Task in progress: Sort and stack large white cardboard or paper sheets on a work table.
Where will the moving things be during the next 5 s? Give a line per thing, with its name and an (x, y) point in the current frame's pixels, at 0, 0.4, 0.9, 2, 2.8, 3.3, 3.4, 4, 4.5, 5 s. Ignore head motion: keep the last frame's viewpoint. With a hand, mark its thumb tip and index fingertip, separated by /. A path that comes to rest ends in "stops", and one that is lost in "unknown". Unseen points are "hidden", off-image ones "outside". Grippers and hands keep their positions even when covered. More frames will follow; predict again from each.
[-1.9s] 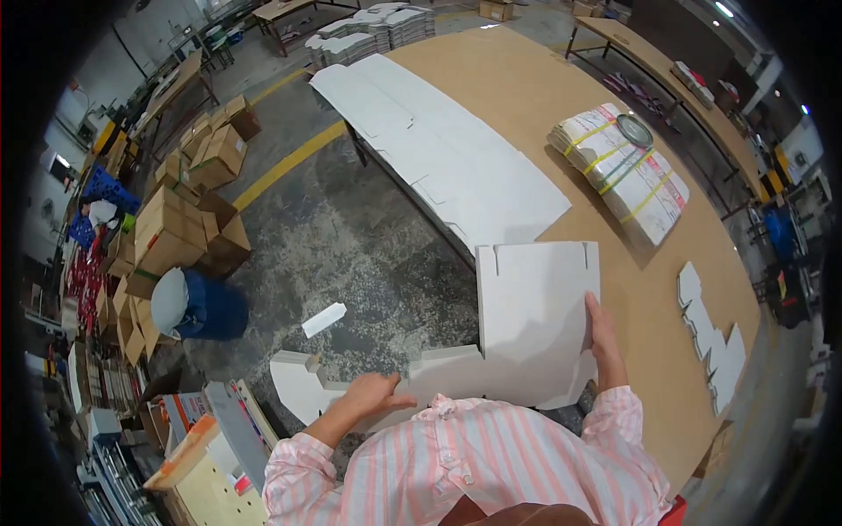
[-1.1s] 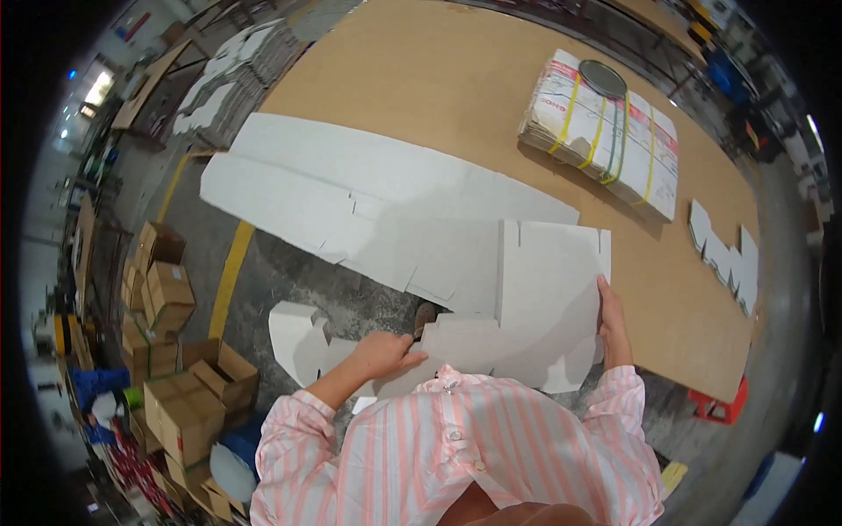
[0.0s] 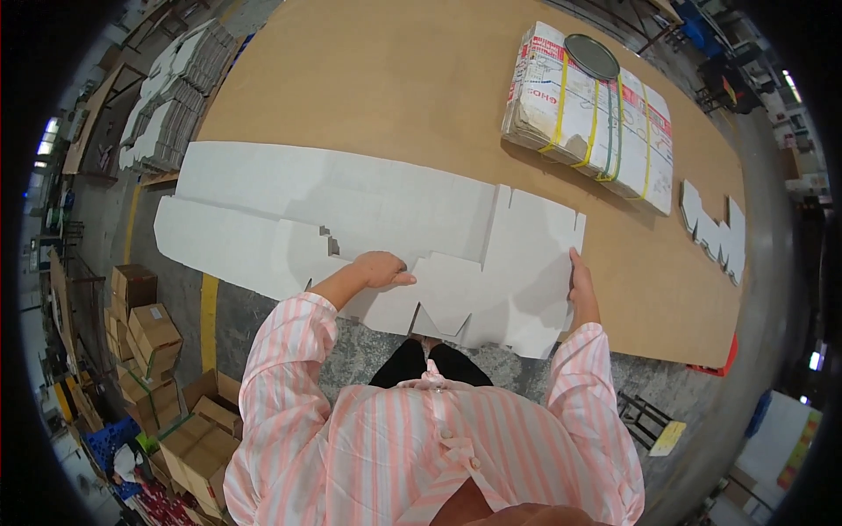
stack of white die-cut cardboard sheets: (445, 283) (452, 285) (429, 281) (418, 281) (496, 306) (431, 283) (439, 286) (498, 289) (440, 290) (513, 295)
left hand: (414, 282)/(395, 277) (413, 282)/(397, 272) (427, 277)/(420, 262) (288, 262)/(302, 257) (517, 365)/(524, 340) (287, 276)/(291, 263) (298, 272)/(296, 259) (527, 346)/(522, 312) (300, 282)/(301, 272) (544, 341)/(552, 317)
right hand: (569, 249)/(562, 255) (572, 247)/(562, 251) (365, 226)/(371, 208) (352, 245)/(361, 215) (535, 289)/(558, 271) (536, 287)/(561, 274) unknown

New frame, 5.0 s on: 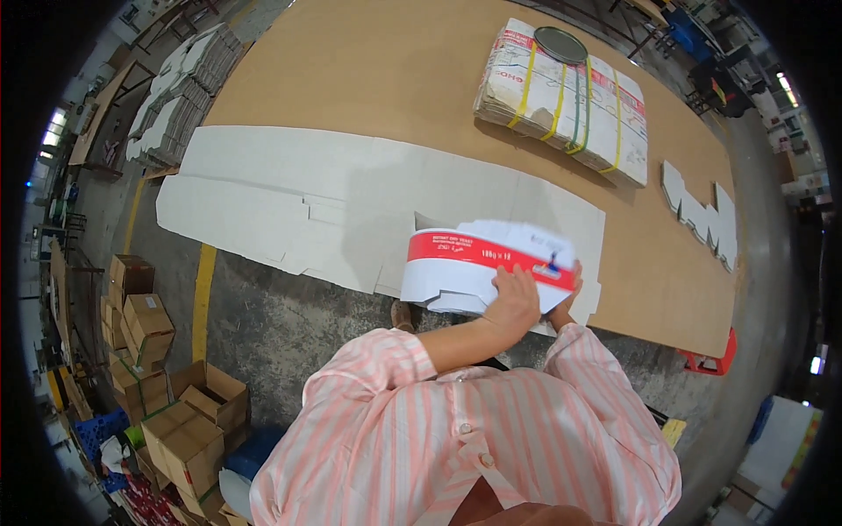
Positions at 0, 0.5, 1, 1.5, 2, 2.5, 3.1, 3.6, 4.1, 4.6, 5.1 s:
stack of white die-cut cardboard sheets: (489, 263) (438, 256) (432, 256) (509, 245) (452, 255) (473, 254) (458, 259) (465, 255) (506, 248) (453, 254) (449, 255)
left hand: (516, 296)/(522, 268) (319, 247)/(326, 227) (328, 258)/(322, 249) (475, 282)/(476, 247) (358, 257)/(355, 246) (405, 257)/(400, 237) (372, 264)/(365, 251) (373, 247)/(365, 235) (469, 292)/(468, 264) (329, 253)/(323, 248) (330, 257)/(324, 254)
right hand: (549, 276)/(571, 261) (552, 270)/(572, 259) (555, 270)/(575, 256) (525, 269)/(540, 246) (529, 268)/(546, 246) (539, 271)/(554, 250) (544, 274)/(560, 253) (550, 276)/(566, 255) stops

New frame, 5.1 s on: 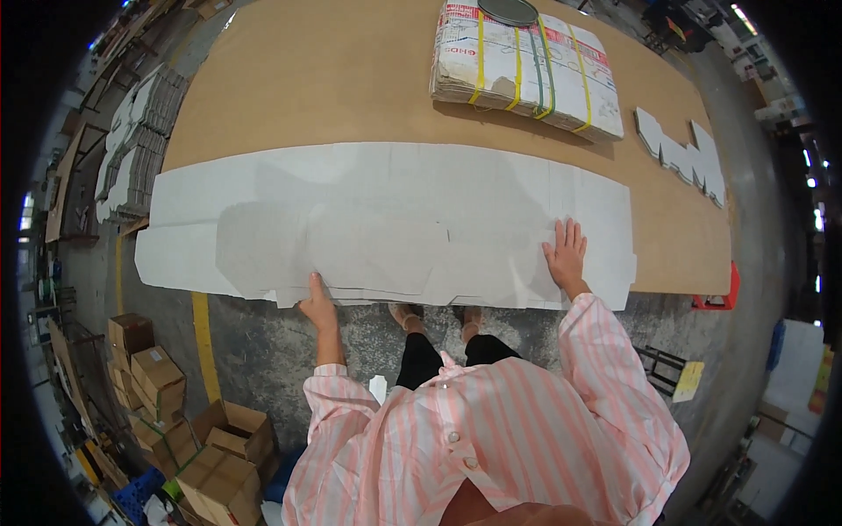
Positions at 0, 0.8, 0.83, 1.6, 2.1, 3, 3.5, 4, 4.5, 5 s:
stack of white die-cut cardboard sheets: (434, 247) (434, 241) (433, 241) (432, 236) (440, 237) (435, 248) (387, 263) (377, 261) (384, 246) (397, 240)
left hand: (314, 275)/(308, 273) (315, 272)/(312, 270) (313, 271)/(313, 269) (318, 271)/(316, 266) (321, 272)/(312, 270) (313, 274)/(311, 269) (244, 276)/(255, 266) (253, 263)/(262, 266) (248, 270)/(254, 270) (250, 251)/(259, 247)

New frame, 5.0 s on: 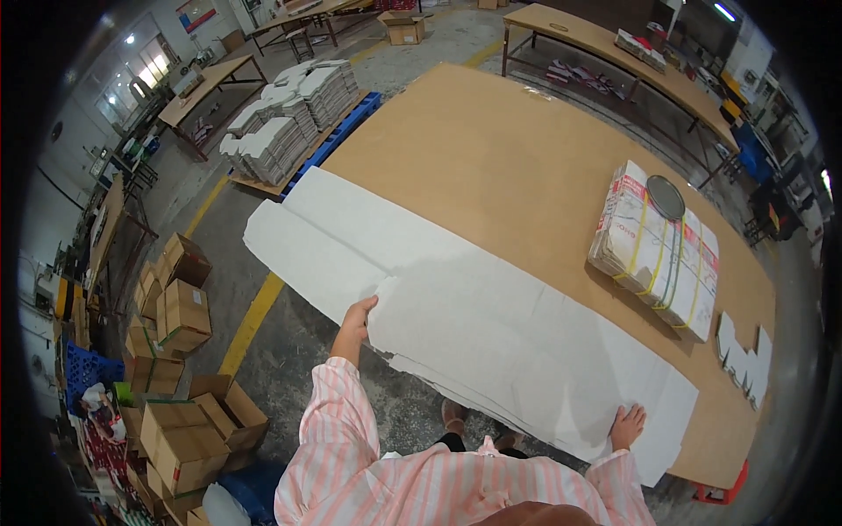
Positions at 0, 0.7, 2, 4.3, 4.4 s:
stack of white die-cut cardboard sheets: (507, 362) (497, 355) (530, 380) (498, 381) (498, 381)
left hand: (373, 298)/(380, 299) (375, 292)/(380, 294) (412, 365)/(416, 352) (408, 366)/(409, 375) (408, 359)/(408, 365)

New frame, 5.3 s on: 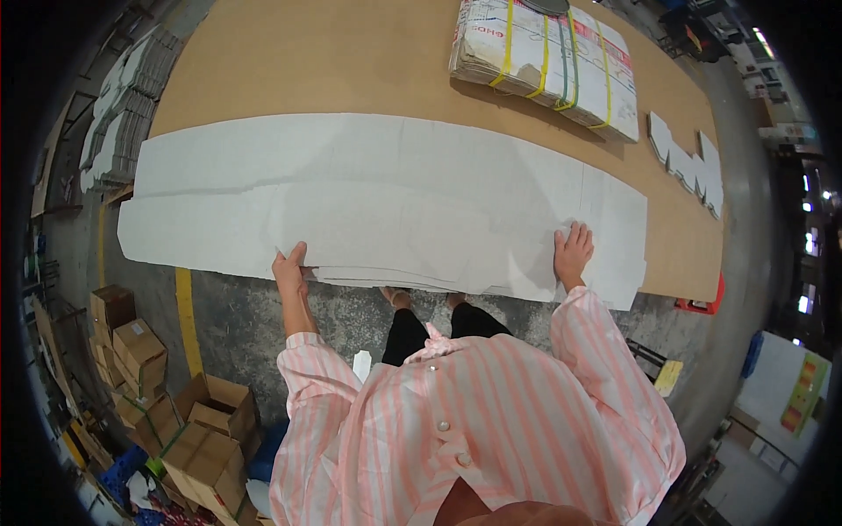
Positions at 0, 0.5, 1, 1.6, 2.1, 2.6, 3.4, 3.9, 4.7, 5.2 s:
stack of white die-cut cardboard sheets: (441, 234) (444, 237) (425, 233) (416, 239) (427, 238) (466, 240) (470, 245) (466, 245) (466, 244) (466, 237)
left hand: (303, 241)/(297, 239) (301, 243)/(294, 241) (308, 249)/(307, 243) (312, 246)/(311, 241) (323, 250)/(297, 250) (351, 247)/(344, 243) (354, 252)/(348, 247) (342, 252)/(346, 254) (338, 248)/(344, 252) (347, 252)/(344, 259)

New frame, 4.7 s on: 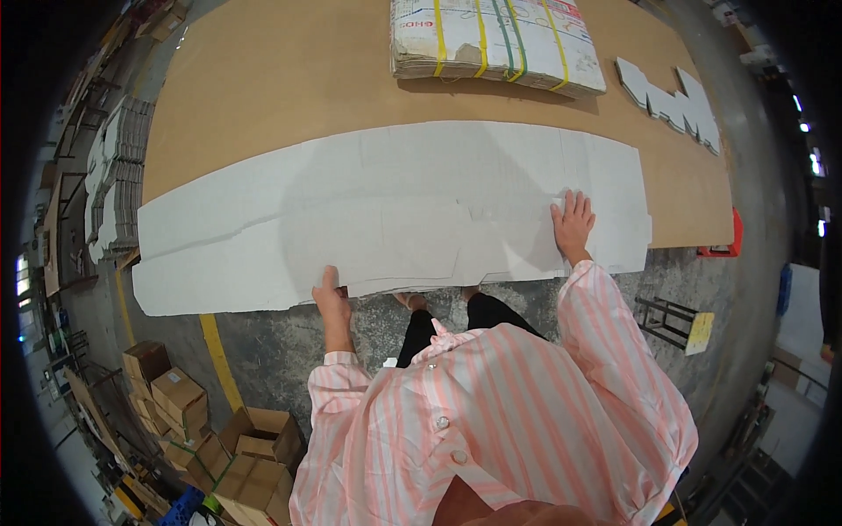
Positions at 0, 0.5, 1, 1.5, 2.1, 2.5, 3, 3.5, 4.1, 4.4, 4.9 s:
stack of white die-cut cardboard sheets: (450, 237) (448, 230) (434, 233) (442, 221) (443, 226) (449, 224) (483, 227) (524, 229) (574, 214) (516, 227) (588, 221)
left hand: (327, 268)/(335, 270) (337, 270)/(337, 276) (308, 264)/(295, 263) (319, 242)/(320, 241) (322, 243)/(320, 243) (331, 242)/(333, 244) (412, 274)/(409, 257) (463, 254)/(448, 244) (578, 262)/(578, 229) (424, 268)/(412, 256) (609, 264)/(617, 234)

